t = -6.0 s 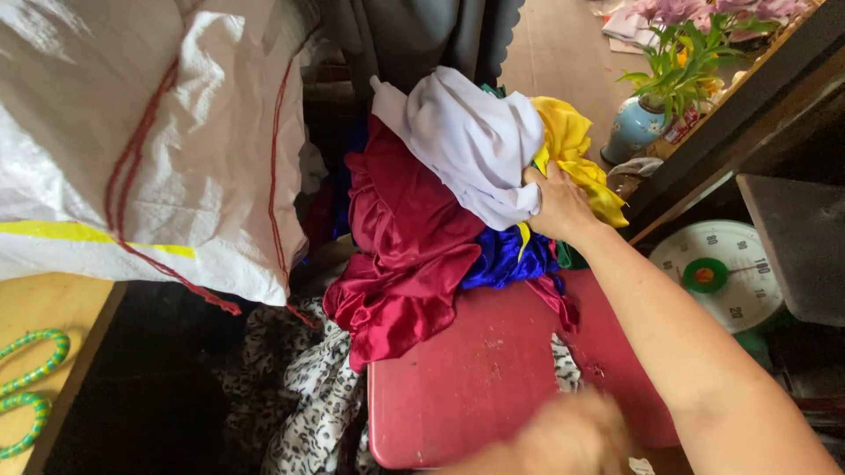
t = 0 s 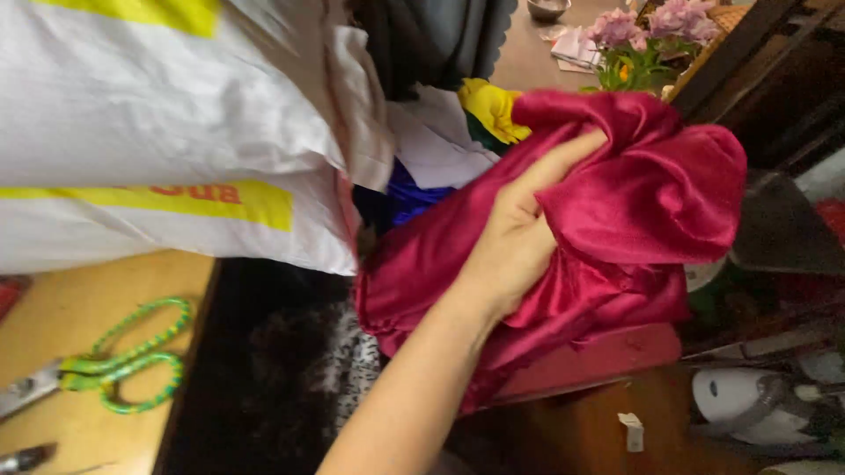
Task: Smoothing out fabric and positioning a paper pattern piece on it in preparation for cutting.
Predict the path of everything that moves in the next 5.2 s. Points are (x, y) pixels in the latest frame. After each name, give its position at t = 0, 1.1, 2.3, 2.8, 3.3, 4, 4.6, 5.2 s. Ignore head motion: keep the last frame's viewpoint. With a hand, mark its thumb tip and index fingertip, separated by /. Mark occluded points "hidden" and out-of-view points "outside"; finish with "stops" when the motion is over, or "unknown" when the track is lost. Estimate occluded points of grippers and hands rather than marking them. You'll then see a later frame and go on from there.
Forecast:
crimson satin fabric: (581, 231) (553, 296) (516, 284) (517, 285) (504, 288) (576, 297) (561, 316) (603, 275)
left hand: (602, 198)/(605, 137) (408, 327)/(389, 304) (376, 307)/(377, 296) (391, 280)/(399, 275) (362, 372)/(355, 359) (432, 276)/(431, 284) (415, 329)/(432, 314) (376, 177)/(375, 234)
right hand: outside/(591, 426) (685, 290)/(682, 248) (595, 347)/(596, 295) (597, 348)/(596, 291) (588, 331)/(585, 291) (746, 253)/(757, 233) (721, 329)/(665, 291) (805, 200)/(824, 175)

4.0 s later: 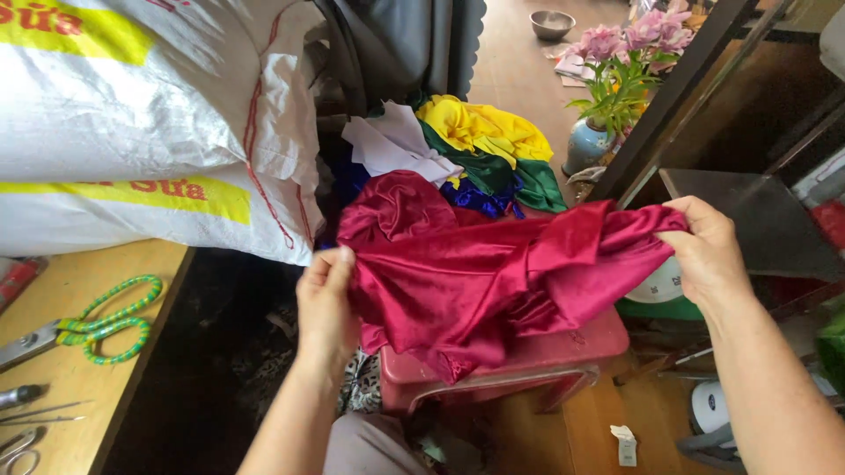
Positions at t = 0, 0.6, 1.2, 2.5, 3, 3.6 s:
crimson satin fabric: (482, 274) (465, 291) (477, 246) (489, 269) (465, 297) (494, 288)
left hand: (348, 253)/(348, 260) (327, 297)/(341, 283) (231, 151)/(231, 193) (324, 264)/(323, 254) (477, 312)/(452, 259) (447, 285)/(427, 293)
right hand: (652, 236)/(656, 217) (620, 305)/(578, 273) (702, 185)/(712, 160) (688, 178)/(676, 153) (457, 302)/(444, 273) (655, 244)/(647, 242)

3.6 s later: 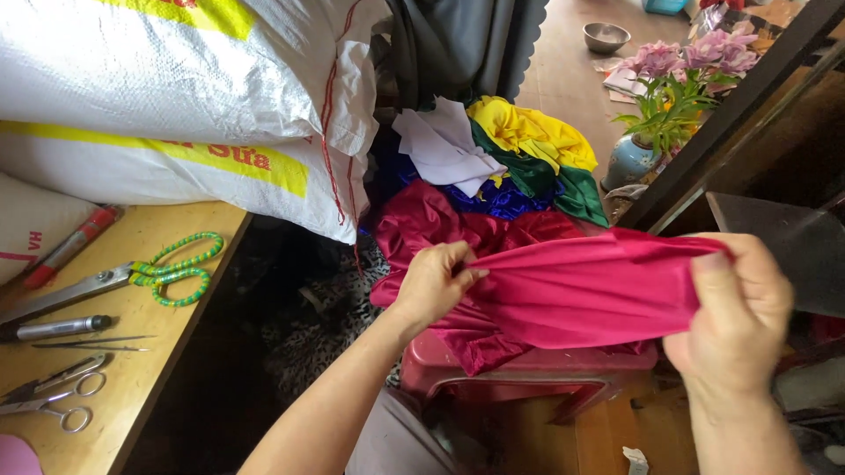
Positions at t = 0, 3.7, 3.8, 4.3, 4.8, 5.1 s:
crimson satin fabric: (535, 280) (525, 361) (523, 347) (499, 300) (512, 65) (523, 219)
left hand: (486, 274)/(466, 279) (337, 446)/(320, 438) (315, 426)/(286, 433) (342, 302)/(329, 309) (373, 111)/(376, 103) (413, 333)/(423, 327)

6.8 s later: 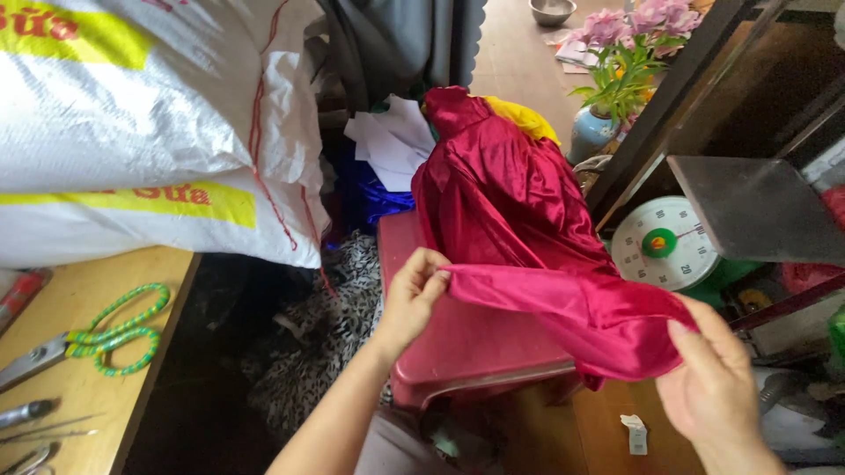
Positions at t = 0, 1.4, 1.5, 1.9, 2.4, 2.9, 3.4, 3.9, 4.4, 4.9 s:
crimson satin fabric: (528, 237) (548, 27) (523, 20) (482, 266) (478, 264) (489, 270) (486, 265) (490, 253) (489, 252) (503, 244)
left hand: (447, 274)/(446, 276) outside (183, 20)/outside (308, 372)/(314, 371) (325, 356)/(357, 351) (333, 388)/(342, 374) (313, 346)/(322, 355) (335, 328)/(326, 327) (322, 290)/(321, 287) (437, 246)/(431, 239)

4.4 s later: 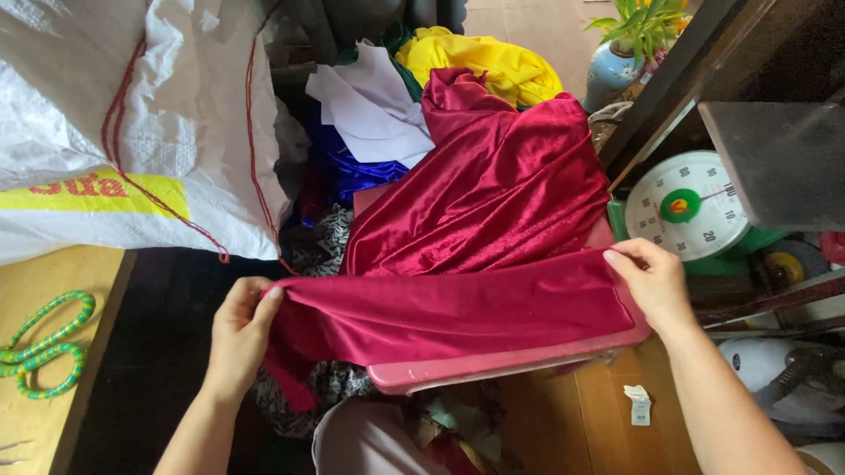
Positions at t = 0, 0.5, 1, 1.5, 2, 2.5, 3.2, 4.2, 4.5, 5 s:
crimson satin fabric: (475, 237) (493, 224) (500, 228) (488, 218) (475, 226) (475, 222) (473, 224) (478, 226) (474, 221) (480, 213)
left hand: (278, 290)/(278, 286) (419, 227)/(412, 218) (412, 232)/(402, 221) (381, 197)/(382, 184) (413, 347)/(405, 357) (420, 278)/(414, 274) (431, 305)/(430, 306) (414, 302)/(407, 295) (426, 298)/(426, 278) (412, 241)/(410, 216)
right hand: (607, 257)/(609, 252) (534, 309)/(535, 295) (528, 315)/(527, 298) (526, 316)/(523, 298) (524, 213)/(527, 211) (549, 253)/(547, 247) (537, 286)/(538, 247) (567, 252)/(565, 247) (576, 274)/(570, 267) (550, 262)/(554, 253)

